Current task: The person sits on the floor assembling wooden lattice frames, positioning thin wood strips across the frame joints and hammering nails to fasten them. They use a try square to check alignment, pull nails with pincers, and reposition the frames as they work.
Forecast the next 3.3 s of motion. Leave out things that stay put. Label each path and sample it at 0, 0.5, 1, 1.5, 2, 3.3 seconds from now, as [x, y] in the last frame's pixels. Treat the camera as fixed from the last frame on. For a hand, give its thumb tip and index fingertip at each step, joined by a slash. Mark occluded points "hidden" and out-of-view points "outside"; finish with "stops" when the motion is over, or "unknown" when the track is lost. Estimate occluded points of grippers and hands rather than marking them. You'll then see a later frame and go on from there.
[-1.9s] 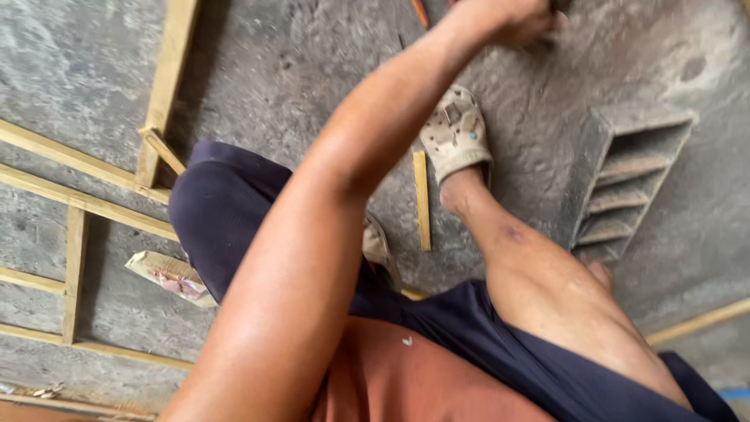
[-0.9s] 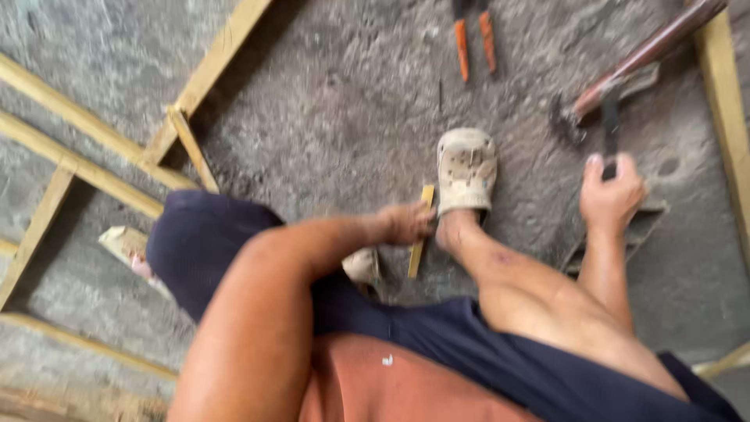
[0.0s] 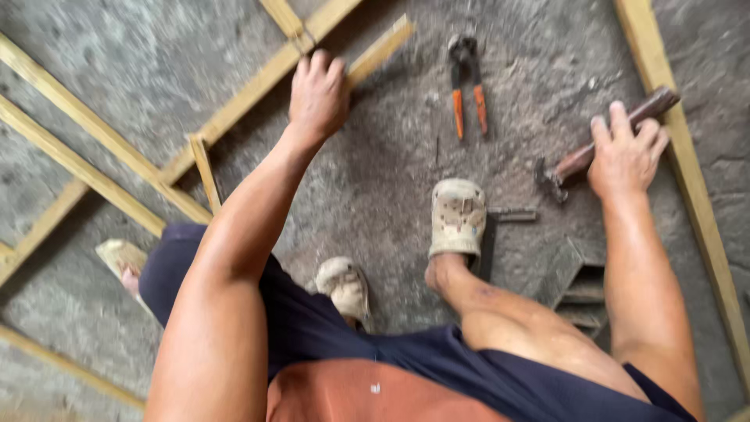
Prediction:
short thin wood strip: [357, 70] [367, 85] [367, 85] [362, 76] [366, 76] [365, 67]
claw hammer with wooden handle: [604, 145] [567, 213] [528, 230] stops
pincers with orange handles: [468, 87] [472, 98] [499, 129] stops
left hand: [345, 86]/[342, 69] [463, 110]/[488, 71] [359, 51]/[364, 27] [338, 58]/[347, 43] [340, 78]/[350, 48] [332, 77]/[344, 55]
right hand: [605, 149]/[597, 127] [551, 231]/[578, 230] [562, 280]/[555, 279] [577, 272]/[575, 266] [577, 271]/[574, 272] [576, 271]/[573, 273]

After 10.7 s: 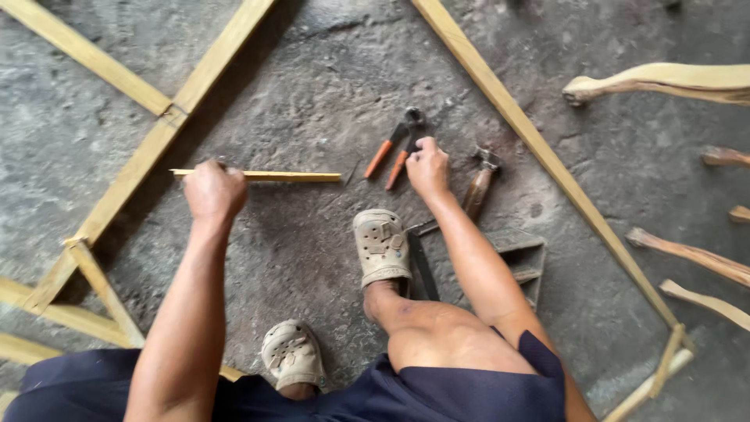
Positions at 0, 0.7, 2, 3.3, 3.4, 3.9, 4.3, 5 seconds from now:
short thin wood strip: [255, 176] [218, 179] [219, 181] [214, 179] [210, 180] [236, 178] [239, 177] [232, 175]
claw hammer with wooden handle: [477, 191] [477, 191] [425, 165] [333, 151] [339, 148] [309, 146] [306, 145] [369, 137]
left hand: [235, 168]/[228, 165] [245, 169]/[244, 155] [278, 138]/[275, 135] [267, 163]/[261, 142] [257, 157]/[257, 136] [270, 147]/[267, 130] [269, 147]/[267, 130] [266, 143]/[261, 129]
right hand: [418, 151]/[421, 143] [409, 169]/[412, 158] [408, 178]/[425, 152] [348, 169]/[343, 127] [351, 165]/[348, 124] [336, 154]/[320, 114] [331, 155]/[326, 116] [380, 151]/[385, 106]

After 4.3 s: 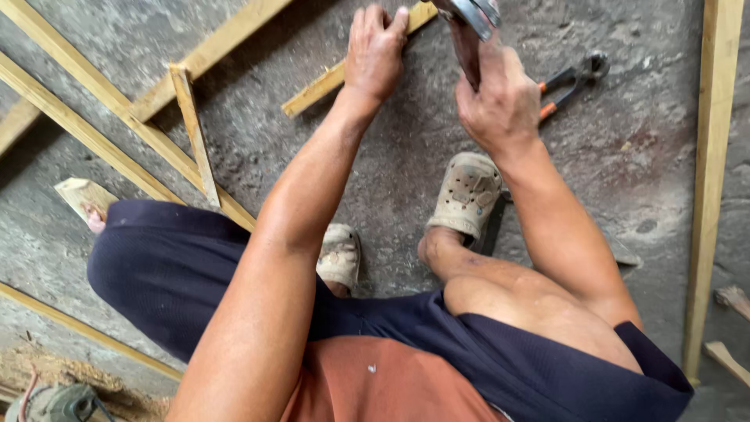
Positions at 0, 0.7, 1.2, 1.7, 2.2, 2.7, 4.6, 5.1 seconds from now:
short thin wood strip: [359, 61] [359, 57] [468, 2] outside outside [591, 66] stops
claw hammer with wooden handle: [471, 56] [547, 74] [613, 162] [679, 113] stops
metal try square: [497, 217] [497, 217] [497, 217] [497, 217] [564, 240] [649, 269] outside outside
left hand: [397, 33]/[405, 10] [399, 28]/[402, 6] outside outside outside/[460, 3] [520, 108]/[489, 108] outside outside
right hand: [472, 74]/[498, 21] [529, 91]/[572, 35] [602, 143]/[640, 124] [582, 158]/[647, 133] [504, 214]/[509, 192] [641, 292]/[647, 283] outside unknown

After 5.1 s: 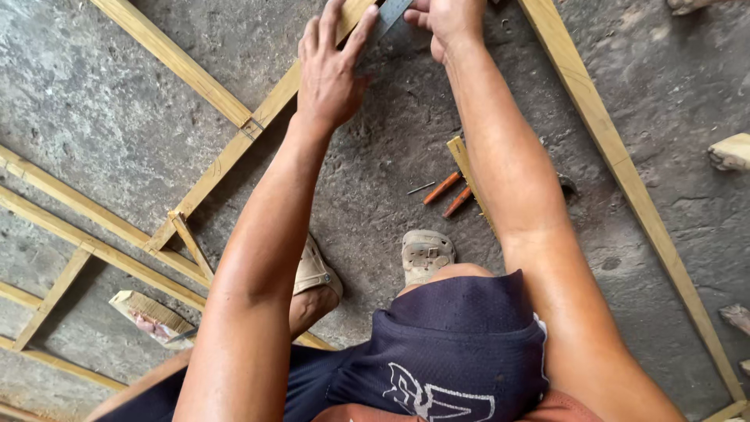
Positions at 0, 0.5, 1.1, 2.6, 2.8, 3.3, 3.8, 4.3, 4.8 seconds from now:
short thin wood strip: [471, 182] [471, 182] [471, 182] [471, 182] [471, 182] [471, 186] [434, 15] [412, 22] [440, 19]
metal try square: [393, 12] [394, 6] [386, 13] [396, 27] [388, 175] [375, 194] stops
left hand: [366, 71]/[373, 6] [358, 67]/[371, 16] [353, 62]/[352, 13] [307, 108]/[309, 79] [295, 113]/[302, 75] [310, 105]/[302, 75] [315, 106]/[307, 74] [336, 59]/[324, 22] [342, 35]/[341, 22]

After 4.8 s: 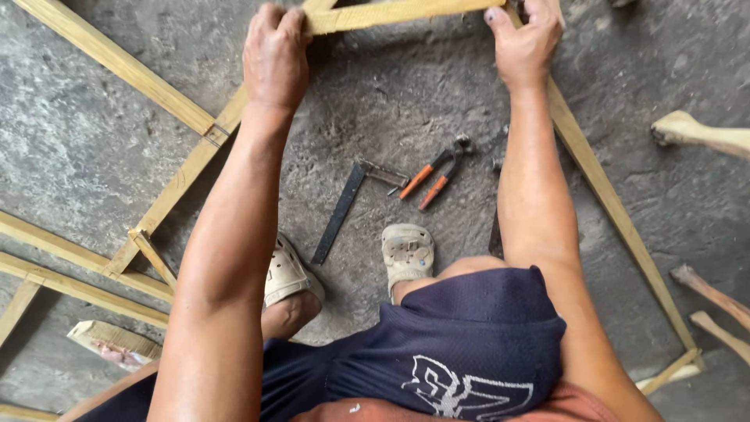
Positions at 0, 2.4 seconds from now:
short thin wood strip: [404, 11] [444, 28]
claw hammer with wooden handle: [497, 217] [516, 210]
left hand: [304, 32]/[303, 18] [416, 12]/[427, 15]
right hand: [492, 13]/[511, 3] [480, 224]/[509, 214]

